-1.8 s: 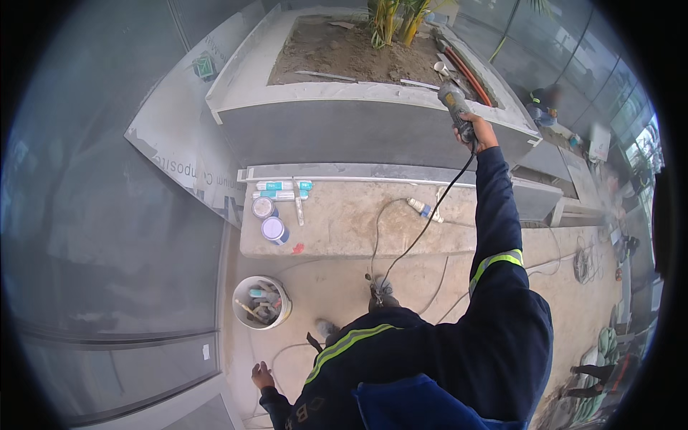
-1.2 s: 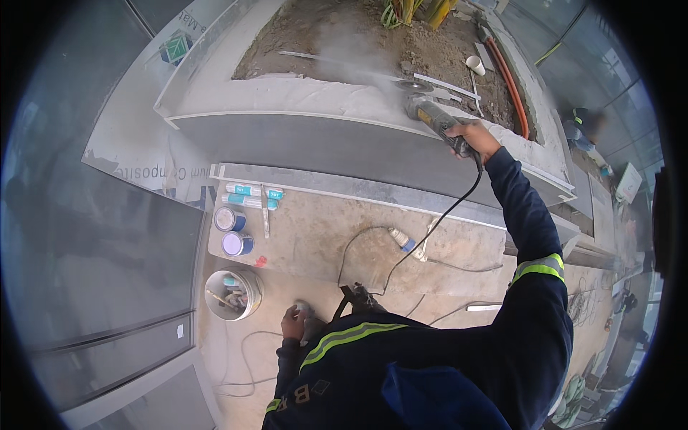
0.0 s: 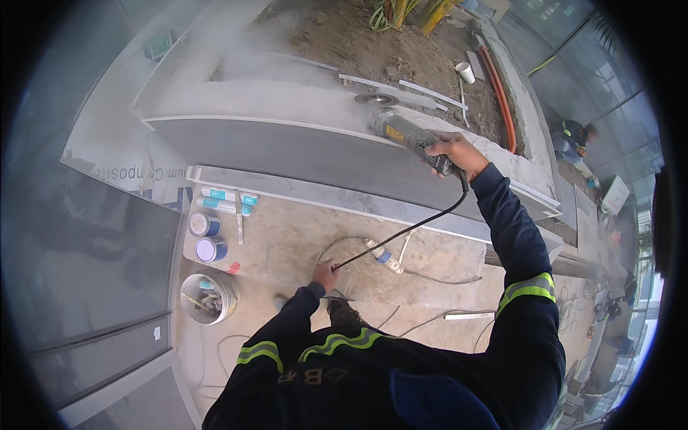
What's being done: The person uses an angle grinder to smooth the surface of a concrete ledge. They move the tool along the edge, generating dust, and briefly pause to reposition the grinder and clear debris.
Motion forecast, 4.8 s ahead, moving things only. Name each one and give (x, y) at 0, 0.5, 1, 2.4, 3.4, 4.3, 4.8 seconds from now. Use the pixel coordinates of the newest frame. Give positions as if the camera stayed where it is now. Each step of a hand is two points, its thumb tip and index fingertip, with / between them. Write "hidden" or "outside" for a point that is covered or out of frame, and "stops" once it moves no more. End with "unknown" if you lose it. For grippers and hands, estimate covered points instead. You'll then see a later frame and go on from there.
angle grinder: (409, 133) (381, 124) (510, 174) (240, 102) (177, 111) (169, 114) (168, 113)
black power cord: (409, 229) (331, 232) (424, 271) (335, 212) (264, 200) (252, 206) (270, 206)
left hand: (340, 268)/(337, 266) (201, 298)/(198, 298) (295, 284)/(288, 277) (206, 274)/(201, 270) (179, 276)/(177, 274) (180, 273)/(183, 272) (181, 279)/(184, 280)
right hand: (428, 149)/(423, 146) (401, 132)/(394, 128) (523, 191)/(518, 178) (250, 98)/(256, 102) (170, 105)/(177, 103) (167, 110)/(170, 110) (165, 117)/(181, 103)

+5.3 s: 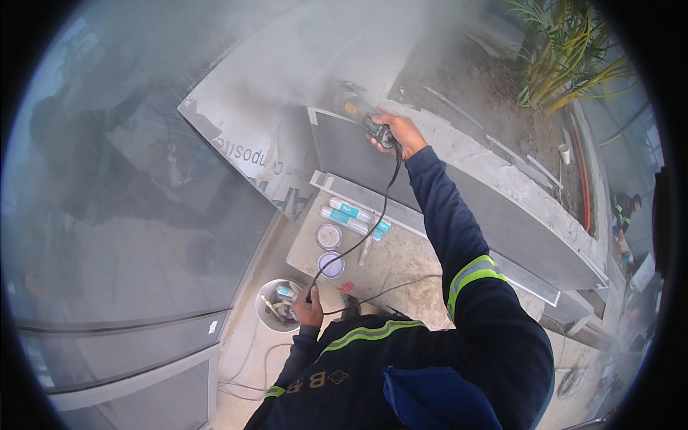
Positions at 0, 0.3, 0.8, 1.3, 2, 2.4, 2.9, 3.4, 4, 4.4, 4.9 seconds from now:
angle grinder: (363, 115) (363, 114) (364, 117) (364, 116) (362, 115) (364, 115) (384, 119) (407, 127) (381, 117) (388, 121) (451, 144)
black power cord: (374, 228) (370, 227) (368, 229) (370, 229) (369, 227) (372, 222) (384, 223) (403, 228) (384, 221) (390, 226) (427, 242)
left hand: (314, 288)/(315, 289) (313, 292)/(311, 291) (311, 292)/(309, 290) (311, 290)/(310, 290) (311, 291)/(309, 289) (311, 290)/(310, 289) (317, 288)/(316, 287) (326, 290)/(325, 288) (319, 294)/(319, 293) (323, 293)/(322, 292) (342, 288)/(340, 284)
right hand: (375, 118)/(376, 109) (375, 118)/(376, 110) (375, 117)/(376, 107) (374, 117)/(376, 108) (372, 118)/(373, 109) (373, 115)/(375, 105) (393, 118)/(391, 118) (417, 126)/(415, 127) (390, 117)/(389, 119) (395, 121)/(392, 122) (466, 150)/(458, 141)

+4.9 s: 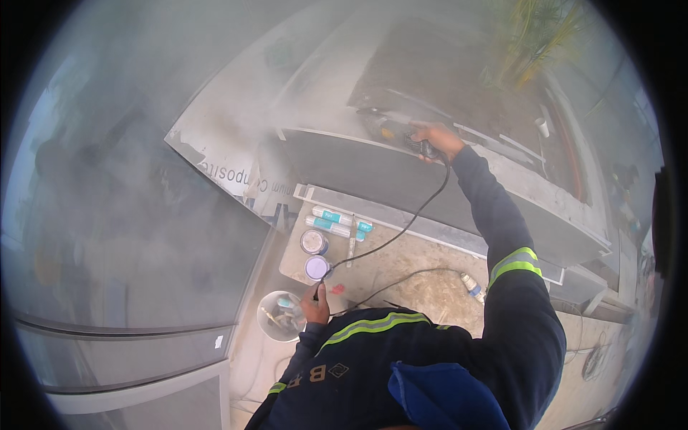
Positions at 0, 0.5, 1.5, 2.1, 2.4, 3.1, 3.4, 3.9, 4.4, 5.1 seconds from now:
angle grinder: (400, 134) (455, 153) (545, 200) (568, 212) (558, 197) (601, 223) (611, 235) (587, 216) (599, 228) (625, 255)
black power cord: (400, 233) (432, 245) (471, 274) (483, 273) (486, 268) (546, 286) (553, 284) (539, 282) (550, 285) (585, 297)
left hand: (322, 286)/(321, 282) (337, 287)/(336, 283) (373, 288)/(372, 285) (386, 289)/(385, 286) (402, 282)/(401, 278) (483, 309)/(480, 306) (493, 310)/(490, 307) (488, 312)/(485, 307) (492, 306)/(489, 303) (573, 273)/(571, 268)
right hand: (414, 136)/(408, 130) (473, 160)/(466, 147) (553, 207)/(550, 196) (573, 216)/(571, 217) (561, 199)/(558, 200) (607, 222)/(604, 221) (614, 233)/(611, 234) (592, 219)/(586, 212) (605, 229)/(601, 222) (628, 264)/(627, 255)

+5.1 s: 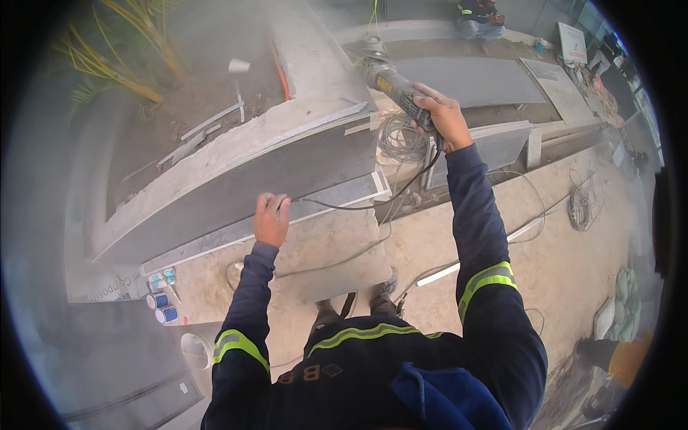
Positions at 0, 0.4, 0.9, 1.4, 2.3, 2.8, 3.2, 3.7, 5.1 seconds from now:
angle grinder: (400, 90) (436, 93) (452, 125) (477, 148) (378, 91) (370, 91) (340, 99) (280, 117) (295, 120)
black power cord: (376, 204) (374, 205) (372, 209) (357, 258) (434, 176) (400, 156) (359, 169) (353, 149) (371, 173)
long gray trim strip: (317, 126) (327, 115) (325, 117) (281, 190) (291, 210) (291, 210) (291, 210) (291, 210) hidden
left hand: (287, 205)/(283, 201) (298, 130)/(289, 124) (290, 128)/(284, 124) (260, 201)/(255, 192) (391, 91)/(408, 101) (322, 163)/(316, 166) (246, 156)/(240, 162) (306, 176)/(308, 177) (307, 117)/(313, 124)
right hand: (418, 98)/(412, 86) (455, 114)/(450, 99) (472, 147)/(473, 130) (494, 182)/(498, 160) (406, 99)/(394, 86) (399, 90)/(382, 85) (368, 92)/(354, 90) (302, 108)/(289, 108) (324, 133)/(305, 119)

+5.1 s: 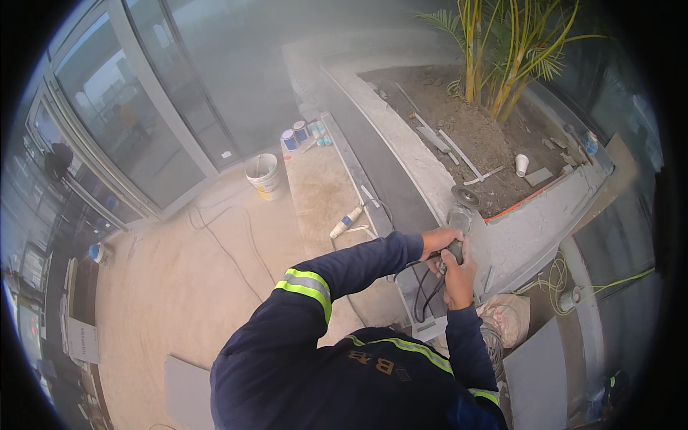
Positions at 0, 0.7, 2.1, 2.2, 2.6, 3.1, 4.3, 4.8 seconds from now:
angle grinder: (458, 228) (450, 224) (451, 206) (450, 212) (470, 253) (487, 264) (503, 268) (536, 246)
black power cord: (419, 306) (383, 286) (386, 281) (389, 284) (389, 299) (409, 317) (460, 349) (509, 287)
small gray scrap piece: (490, 277) (490, 277) (521, 249) (520, 285) hidden hidden hidden hidden
left hand: (462, 238)/(460, 247) (450, 243)/(437, 246) (437, 228)/(437, 214) (439, 233)/(440, 218) (460, 271)/(458, 254) (479, 281)/(476, 265) (506, 282)/(493, 274) (541, 260)/(524, 250)
right hand: (447, 254)/(461, 236) (428, 241)/(429, 236) (512, 242)/(517, 241) (515, 281)/(528, 277) (448, 405)/(451, 411) (453, 398)/(455, 403) (521, 352)/(525, 351) (551, 313)/(555, 312)

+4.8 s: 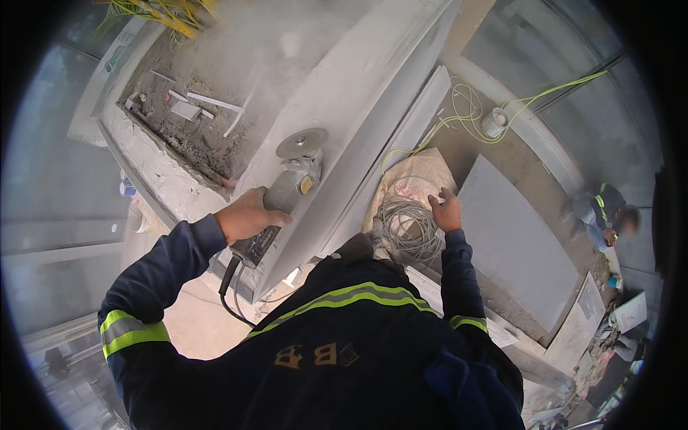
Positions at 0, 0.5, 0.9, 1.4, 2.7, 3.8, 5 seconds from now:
angle grinder: (285, 193) (311, 148) (319, 122) (321, 124) (264, 198) (252, 269) (334, 100)
black power cord: (231, 310) (247, 267) (258, 253) (282, 217) (258, 311) (214, 259) hidden
left hand: (288, 221)/(277, 205) (311, 178)/(292, 157) (323, 149)/(303, 133) (333, 147)/(303, 134) (282, 220)/(254, 215) (263, 303)/(239, 280) (333, 124)/(320, 106)
right hand: (430, 197)/(443, 188) (445, 180)/(456, 173) (454, 151)/(463, 145) (444, 130)/(447, 127) (438, 150)/(442, 142) (429, 140)/(430, 128) (472, 173)/(480, 170)

